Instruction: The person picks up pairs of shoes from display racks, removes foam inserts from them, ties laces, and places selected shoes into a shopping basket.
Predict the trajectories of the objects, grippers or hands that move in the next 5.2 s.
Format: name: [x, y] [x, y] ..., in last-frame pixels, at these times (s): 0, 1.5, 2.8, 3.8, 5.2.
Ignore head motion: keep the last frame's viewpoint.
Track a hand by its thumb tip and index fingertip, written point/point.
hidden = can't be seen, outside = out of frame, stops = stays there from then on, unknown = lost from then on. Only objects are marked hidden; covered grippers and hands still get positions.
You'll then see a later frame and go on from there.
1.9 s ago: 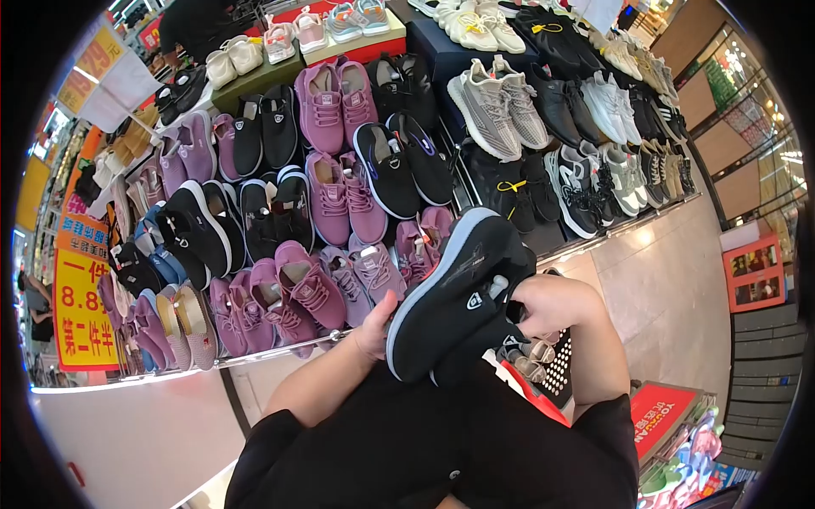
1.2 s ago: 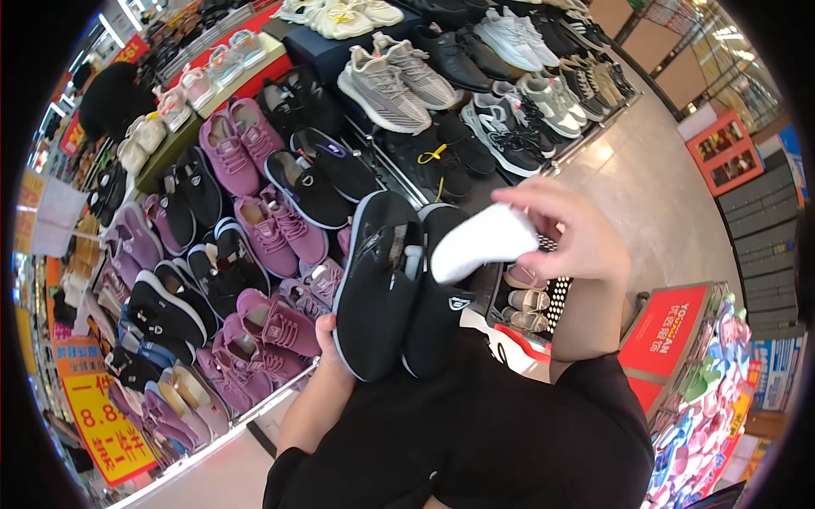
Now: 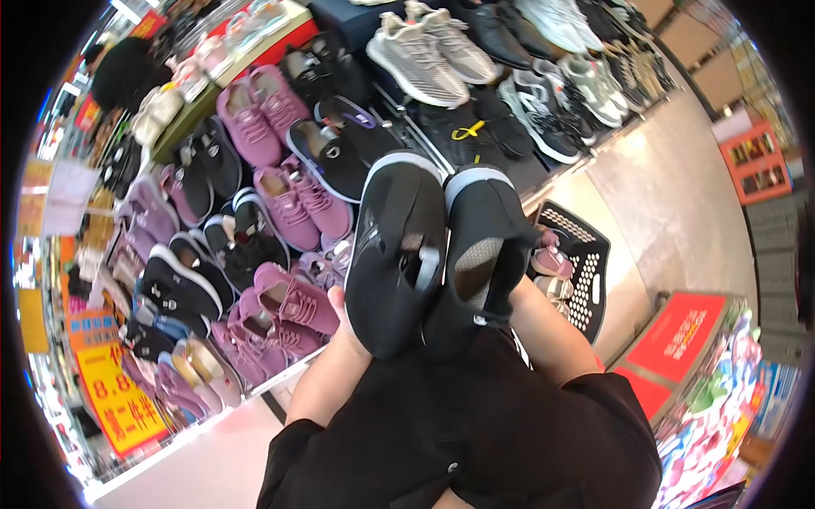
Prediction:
pair of black slip-on shoes with grey soles: [436, 255] [361, 254] [357, 247] [378, 239] [380, 248]
white foam shoe insert: hidden hidden [454, 221] [421, 252] hidden
left hand: [345, 293]/[396, 237] [370, 323]/[311, 263] [332, 272]/[303, 235] [389, 276]/[400, 261] [338, 260]/[323, 247]
right hand: [475, 216]/[449, 205] [407, 325]/[394, 263] [450, 238]/[465, 213] [431, 264]/[435, 237] [390, 254]/[402, 230]

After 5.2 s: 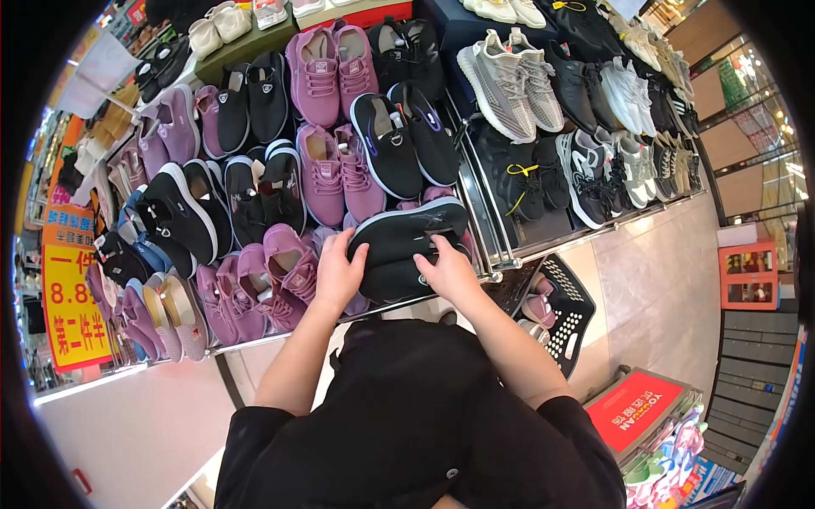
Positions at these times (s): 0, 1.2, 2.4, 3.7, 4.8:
pair of black slip-on shoes with grey soles: [407, 249] [384, 242] [523, 330] [603, 294] [603, 294]
black shopping basket with red handle: [548, 312] [548, 312] [548, 312] [558, 328] [595, 321]
left hand: [364, 247]/[352, 229] [396, 252]/[412, 248] [453, 308]/[478, 293] [449, 347]/[464, 341] [559, 343]/[587, 329]
right hand: [418, 259]/[434, 239] [421, 282]/[420, 259] [571, 351]/[572, 353] [533, 394]/[537, 392] [576, 338]/[574, 345]

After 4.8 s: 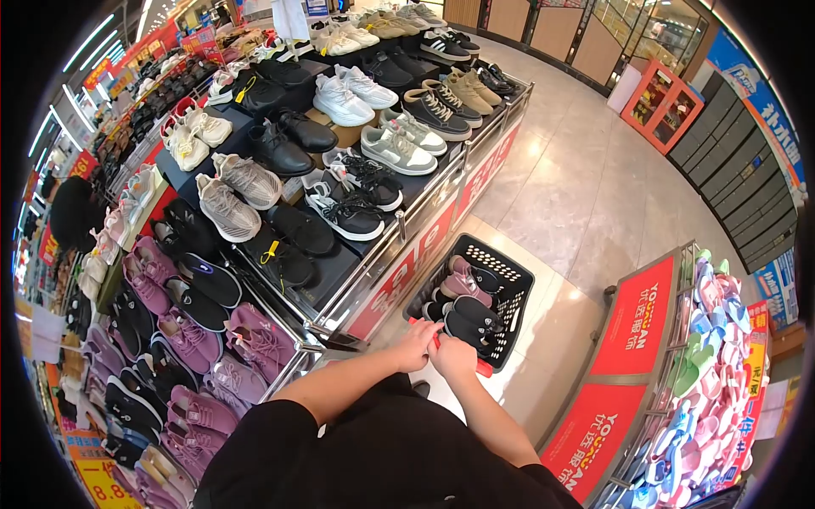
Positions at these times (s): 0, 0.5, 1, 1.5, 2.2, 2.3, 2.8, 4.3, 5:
black shopping basket with red handle: [474, 302] [488, 261] [476, 225] [474, 223] [487, 198] [489, 194] [504, 179] [475, 163] [475, 163]
pair of black sneakers with yellow tag: [288, 247] [288, 247] [288, 247] [288, 247] [288, 247] [288, 247] [294, 242] [301, 200] [346, 201]
white foam shoe insert: hidden hidden hidden hidden hidden hidden hidden [285, 230] [333, 182]
white foam shoe insert: hidden hidden hidden hidden hidden hidden hidden [323, 187] [366, 168]
left hand: [426, 355]/[442, 324] [455, 314]/[471, 280] [470, 266]/[479, 239] [366, 233]/[364, 220] [292, 227]/[265, 222] [290, 223]/[262, 224] [293, 215]/[266, 230] [304, 190]/[290, 212] [328, 218]/[305, 222]
right hand: [431, 342]/[443, 346] [462, 295]/[473, 301] [487, 258]/[498, 266] [499, 242]/[508, 252] [506, 226]/[514, 234] [506, 224]/[513, 231] [507, 213]/[513, 220] [346, 194]/[320, 181] [375, 182]/[375, 177]

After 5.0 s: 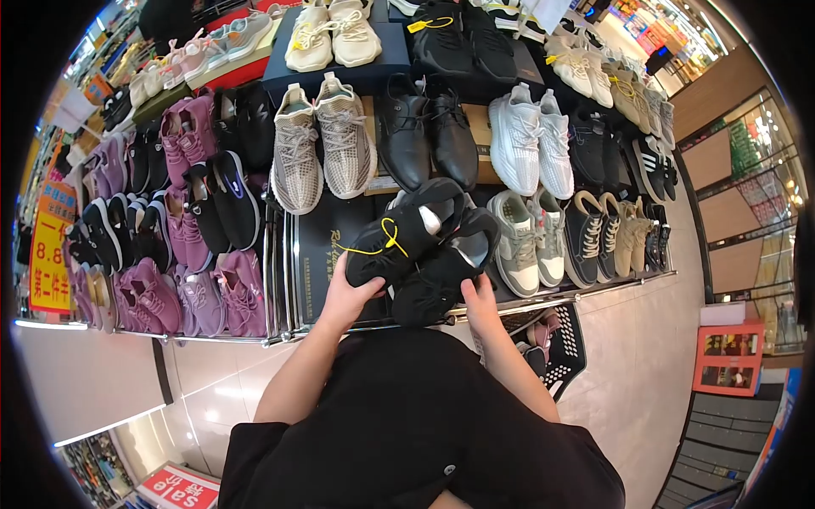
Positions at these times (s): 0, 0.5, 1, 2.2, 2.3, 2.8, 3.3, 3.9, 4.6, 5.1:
pair of black sneakers with yellow tag: [423, 255] [415, 258] [413, 256] [413, 266] [425, 259] [410, 270] [430, 261] stops
white foam shoe insert: [430, 219] [423, 218] [426, 224] [514, 207] [556, 187] [433, 175] [424, 190] stops
white foam shoe insert: [469, 256] hidden hidden [465, 281] [465, 281] [466, 282] [467, 284] [471, 281] [480, 282] [488, 284]
left hand: [381, 280]/[361, 250] [380, 284]/[367, 256] [379, 286]/[351, 244] [378, 253]/[373, 236] [376, 252]/[372, 235] [375, 253]/[374, 234] [375, 252]/[374, 237] [410, 319]/[411, 292] [414, 321]/[410, 303] [414, 318]/[412, 303]
right hand: [462, 280]/[470, 262] [428, 231]/[437, 221] [427, 242]/[439, 224] [543, 227]/[576, 201] [580, 215]/[609, 196] [456, 212]/[494, 173] [509, 251]/[510, 244] [464, 309]/[480, 271] [482, 292]/[478, 269] [500, 300]/[500, 266]

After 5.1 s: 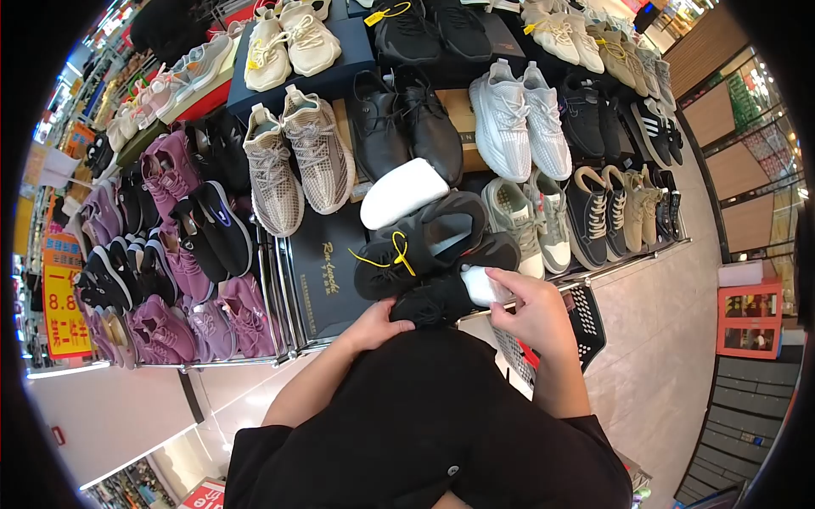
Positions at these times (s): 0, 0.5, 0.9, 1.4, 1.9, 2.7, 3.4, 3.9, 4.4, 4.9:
pair of black sneakers with yellow tag: [433, 261] [432, 260] [429, 261] [421, 266] [434, 259] [504, 275] [495, 284] [489, 276] [477, 282] [495, 302]
white foam shoe insert: [484, 286] [473, 285] [521, 250] [383, 156] [383, 163] stops
left hand: [413, 325]/[412, 309] [414, 323]/[404, 312] [415, 323]/[410, 289] [404, 325]/[399, 300] [368, 271]/[367, 248] [411, 315]/[408, 271] [424, 321]/[422, 279] [425, 323]/[428, 297] [433, 307]/[451, 257] [490, 272]/[492, 260]
right hand: [494, 308]/[491, 272] [483, 307]/[482, 276] [554, 289]/[575, 242] [463, 201]/[467, 170] [502, 297]/[500, 300] [510, 345]/[543, 289] [527, 357]/[556, 295] [530, 314]/[543, 273] [522, 306]/[524, 267] [543, 311]/[530, 274]

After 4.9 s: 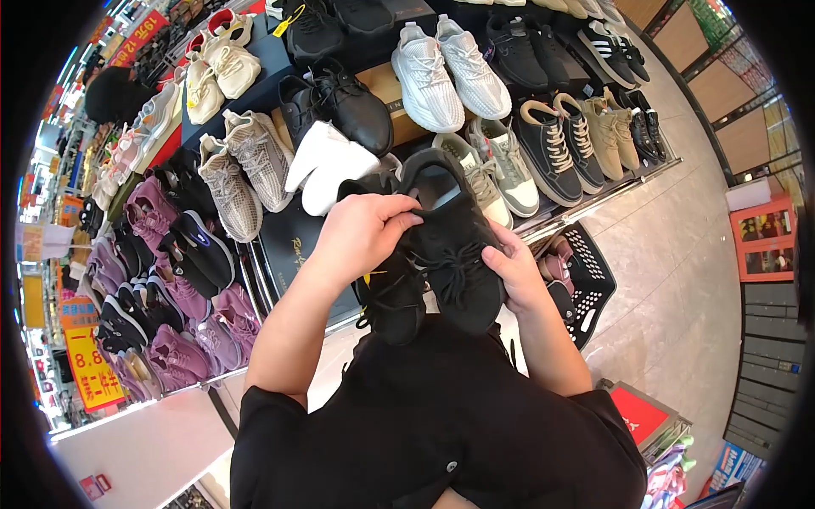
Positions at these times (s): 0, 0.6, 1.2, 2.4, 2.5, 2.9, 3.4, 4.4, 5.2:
pair of black sneakers with yellow tag: [427, 252] [303, 320] [301, 278] [290, 290] [289, 291] [287, 297] [289, 292] [298, 281] [298, 283]
white foam shoe insert: [340, 179] [340, 179] [340, 179] [340, 179] [340, 179] [340, 179] [340, 179] [308, 216] [292, 233]
white foam shoe insert: [313, 151] [313, 151] [313, 151] [259, 241] [256, 245] [266, 259] [276, 271] [276, 266] hidden
left hand: [408, 222]/[410, 210] [280, 297]/[277, 294] [300, 282]/[296, 271] [275, 288]/[274, 278] [273, 289]/[274, 279] [270, 289]/[271, 282] [277, 290]/[276, 283] [261, 263]/[259, 260] [285, 246]/[281, 244]
right hand: [482, 251]/[470, 217] [364, 338]/[355, 293] [346, 304]/[347, 291] [279, 256]/[275, 224] [273, 258]/[263, 229] [279, 270]/[270, 248] [286, 280]/[280, 269] [311, 240]/[306, 208] [313, 240]/[281, 226]

